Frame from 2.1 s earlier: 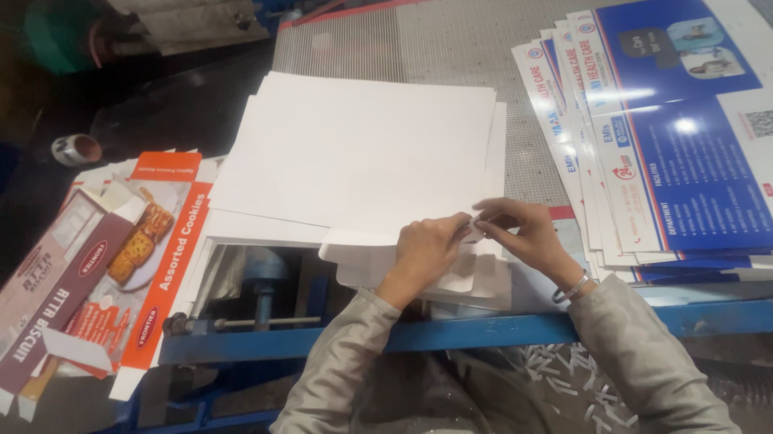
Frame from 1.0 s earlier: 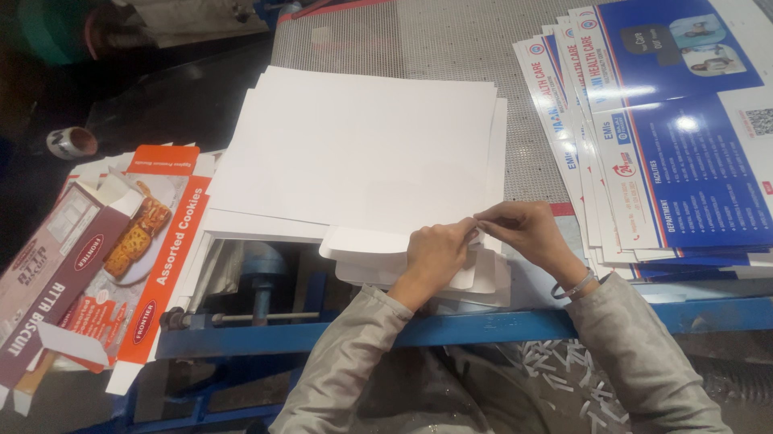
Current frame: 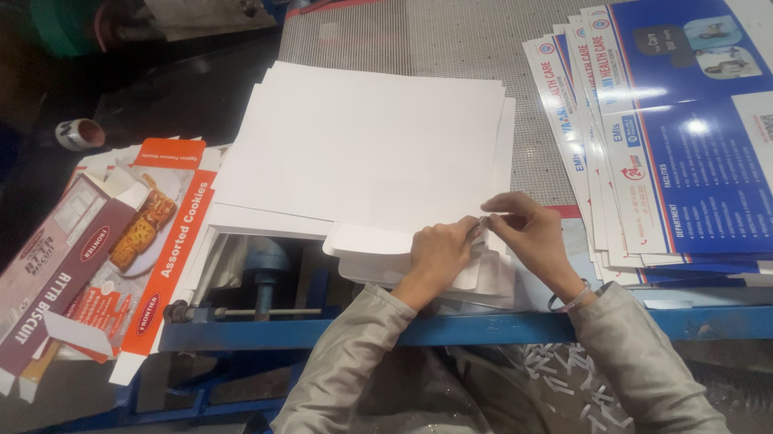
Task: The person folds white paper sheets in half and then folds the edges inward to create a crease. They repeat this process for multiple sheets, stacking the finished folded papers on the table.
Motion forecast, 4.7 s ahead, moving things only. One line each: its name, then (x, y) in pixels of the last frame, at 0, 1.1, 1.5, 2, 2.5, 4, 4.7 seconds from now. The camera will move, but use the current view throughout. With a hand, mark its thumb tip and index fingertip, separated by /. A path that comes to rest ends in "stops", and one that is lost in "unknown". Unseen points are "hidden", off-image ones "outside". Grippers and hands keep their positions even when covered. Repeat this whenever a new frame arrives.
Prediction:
white folder sheet with blue printed side: (367, 151) (320, 168) (323, 173) (345, 165) (345, 166) (378, 129) (356, 160)
small white tape backing strip: (486, 221) (638, 295) hidden hidden hidden hidden hidden
left hand: (478, 231)/(475, 225) (480, 223)/(470, 221) (480, 223)/(471, 221) (403, 219)/(380, 212) (418, 206)/(421, 178) (473, 223)/(471, 180) (467, 216)/(463, 184)
right hand: (491, 219)/(489, 208) (635, 298)/(644, 287) (488, 229)/(490, 212) (503, 219)/(506, 220) (495, 217)/(505, 220) (442, 192)/(453, 144) (488, 256)/(479, 220)

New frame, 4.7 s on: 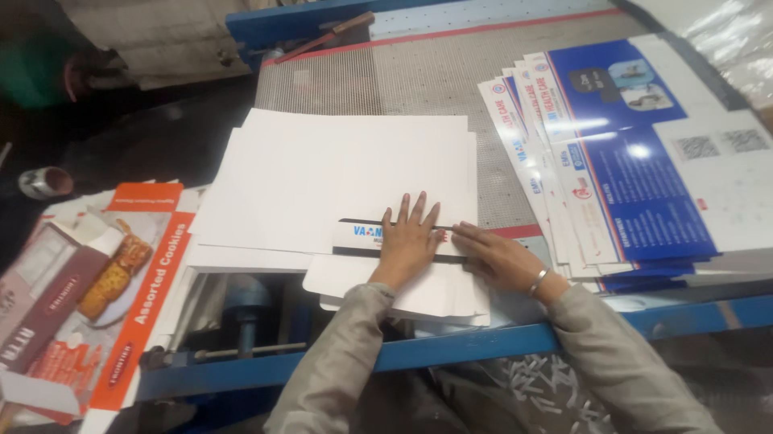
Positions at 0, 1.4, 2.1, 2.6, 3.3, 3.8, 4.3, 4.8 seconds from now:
white folder sheet with blue printed side: (342, 183) (358, 180) (380, 175) (481, 162) (627, 143) stops
white folder sheet with blue printed side: hidden hidden (340, 243) (348, 201) (346, 194) (344, 201) (346, 178) (346, 175)
left hand: (444, 233)/(438, 204) (456, 262)/(447, 249) (292, 209)/(280, 202) (324, 255)/(332, 222) (346, 312)/(341, 251) (436, 241)/(424, 243) (436, 243)/(429, 243) (438, 249)/(429, 244)
right hand: (467, 269)/(455, 236) (458, 256)/(460, 252) (490, 237)/(492, 239) unknown

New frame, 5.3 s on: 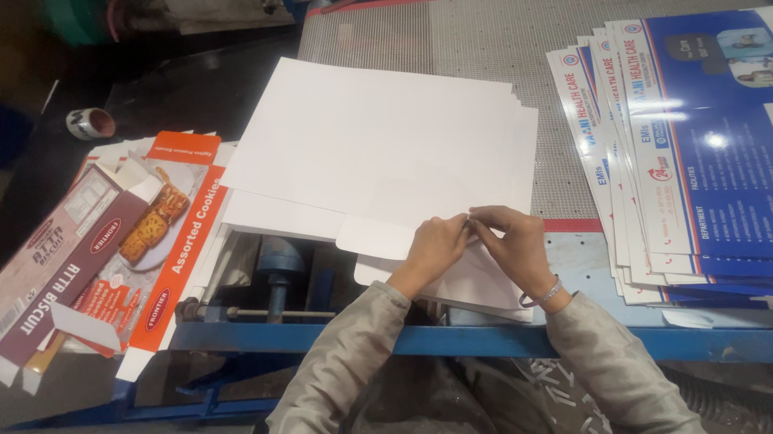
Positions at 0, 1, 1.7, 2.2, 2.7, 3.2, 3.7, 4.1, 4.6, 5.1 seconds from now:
white folder sheet with blue printed side: (382, 149) (373, 160) (380, 157) (374, 159) (380, 163) (375, 165) (385, 156) (377, 159) (383, 151) (378, 158)
small white tape backing strip: (469, 217) (531, 246) hidden hidden hidden hidden hidden hidden hidden hidden
left hand: (470, 227)/(467, 224) (486, 232)/(473, 227) (404, 224)/(392, 212) (412, 209)/(405, 179) (426, 235)/(420, 191) (453, 223)/(457, 190) (472, 228)/(477, 198) (470, 217)/(474, 196) (492, 251)/(485, 216) (495, 228)/(484, 214)
right hand: (475, 222)/(474, 212) (534, 263)/(532, 249) (505, 224)/(510, 222) (505, 219)/(514, 224) (405, 236)/(399, 213) (443, 182)/(452, 144) (450, 223)/(449, 182) (466, 223)/(474, 187) (507, 241)/(495, 217) (495, 216)/(491, 208)

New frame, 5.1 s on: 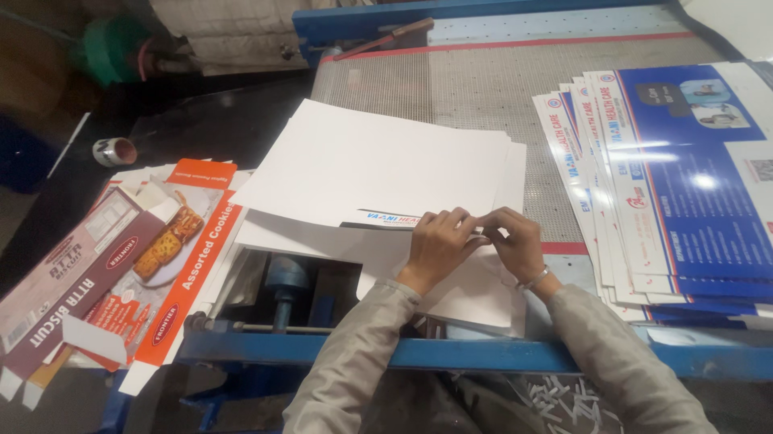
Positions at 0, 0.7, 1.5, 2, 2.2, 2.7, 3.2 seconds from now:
white folder sheet with blue printed side: (380, 175) (389, 175) (421, 164) (604, 165) (720, 165) stops
left hand: (484, 240)/(474, 226) (474, 247)/(466, 241) (312, 186)/(286, 177) (337, 194)/(299, 168) (370, 209)/(336, 174) (437, 329)/(454, 253) (394, 304)/(402, 248)
right hand: (485, 231)/(481, 223) (480, 245)/(482, 240) (559, 209)/(557, 215) unknown

